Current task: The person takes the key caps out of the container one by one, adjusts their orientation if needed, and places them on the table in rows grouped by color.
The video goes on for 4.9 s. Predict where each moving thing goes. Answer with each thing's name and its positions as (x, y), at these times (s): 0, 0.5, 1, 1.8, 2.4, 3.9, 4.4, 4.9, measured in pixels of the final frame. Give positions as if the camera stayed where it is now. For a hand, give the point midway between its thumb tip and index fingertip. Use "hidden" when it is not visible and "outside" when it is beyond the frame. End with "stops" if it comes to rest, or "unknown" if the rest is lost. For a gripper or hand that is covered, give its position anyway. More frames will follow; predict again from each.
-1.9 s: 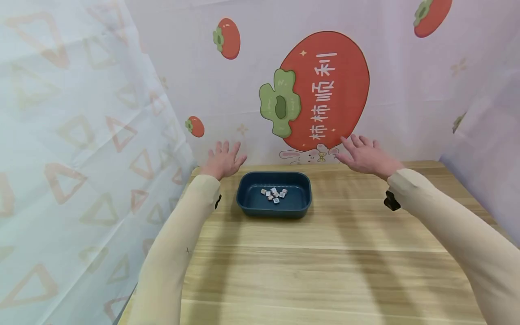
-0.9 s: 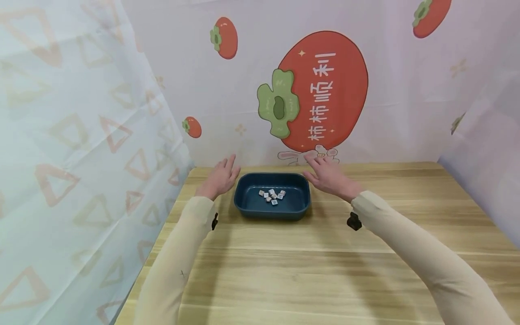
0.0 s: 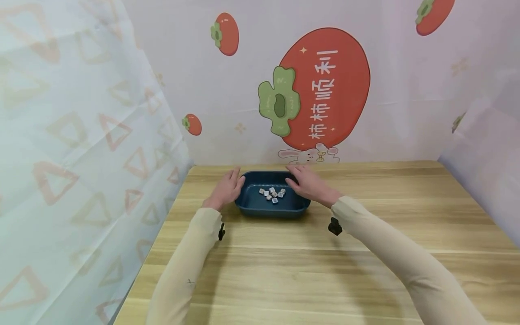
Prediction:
small white key cap: (262, 190) (262, 190) (262, 190) (262, 190) (262, 192) (280, 181) (293, 183) (305, 184)
left hand: (241, 173) (245, 174) (249, 176) stops
right hand: (285, 174) (275, 183) (267, 187) (261, 190) (260, 194) (277, 183) (292, 186) (304, 186)

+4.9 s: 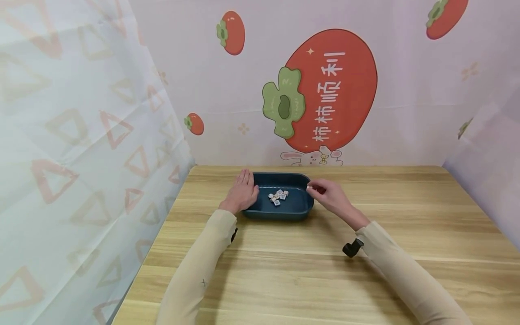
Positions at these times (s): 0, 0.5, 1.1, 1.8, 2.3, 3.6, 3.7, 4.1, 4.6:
small white key cap: (310, 188) (319, 193) (326, 203) (326, 208) (326, 212) (326, 212) (326, 212) (326, 212) hidden
right hand: (308, 189) (318, 195) (326, 205) (326, 209) (331, 209) (304, 193) (302, 193) (296, 190) (291, 187)

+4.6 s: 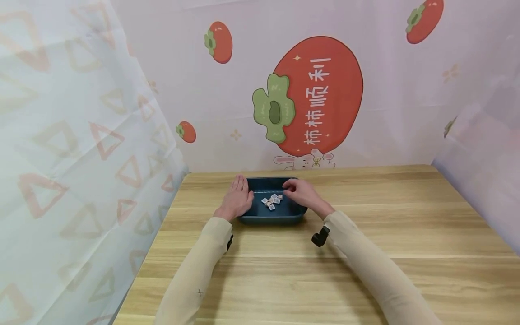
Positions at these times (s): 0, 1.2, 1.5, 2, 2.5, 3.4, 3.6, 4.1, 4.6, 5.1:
small white key cap: (280, 197) (280, 197) (279, 196) (279, 197) (278, 194) (281, 189) (285, 188) (295, 189) (308, 194) (317, 198)
right hand: (284, 191) (278, 196) (278, 197) (278, 198) (276, 194) (279, 190) (282, 189) (293, 191) (307, 195) (316, 201)

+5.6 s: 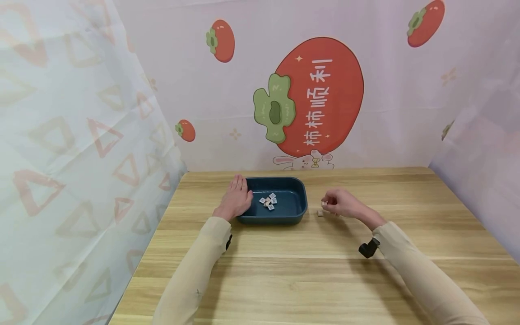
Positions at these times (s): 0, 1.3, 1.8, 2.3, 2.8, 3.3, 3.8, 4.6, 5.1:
small white key cap: (323, 203) (330, 212) stops
right hand: (324, 208) (331, 214) (330, 215) (328, 209) (313, 203) (299, 199) (284, 199) (274, 201) (270, 202)

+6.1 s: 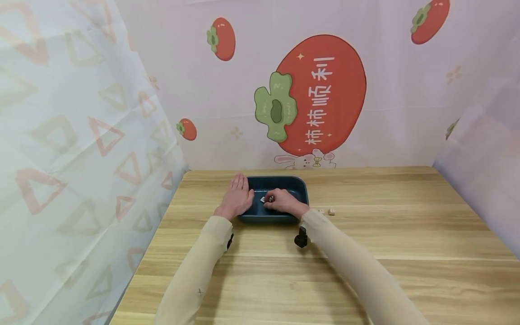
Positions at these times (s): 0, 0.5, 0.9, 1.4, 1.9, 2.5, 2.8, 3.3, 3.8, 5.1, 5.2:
small white key cap: (267, 202) (268, 202) (267, 200) (269, 197) (279, 198) (291, 196) (295, 197) (311, 199) (327, 202) (343, 212) (342, 212)
right hand: (264, 205) (265, 206) (264, 203) (267, 200) (278, 200) (290, 198) (295, 199) (310, 202) (328, 205) (345, 214) (344, 213)

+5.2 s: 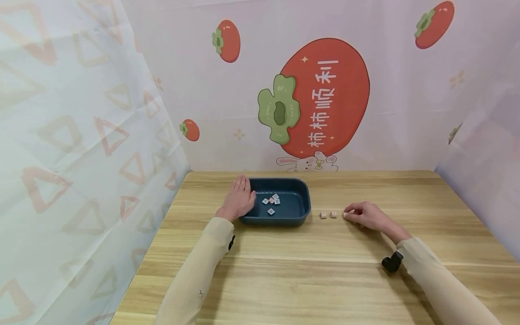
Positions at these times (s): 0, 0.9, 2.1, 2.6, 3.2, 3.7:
right hand: (346, 216) (339, 210) (311, 198) (295, 195) (282, 196) (275, 198)

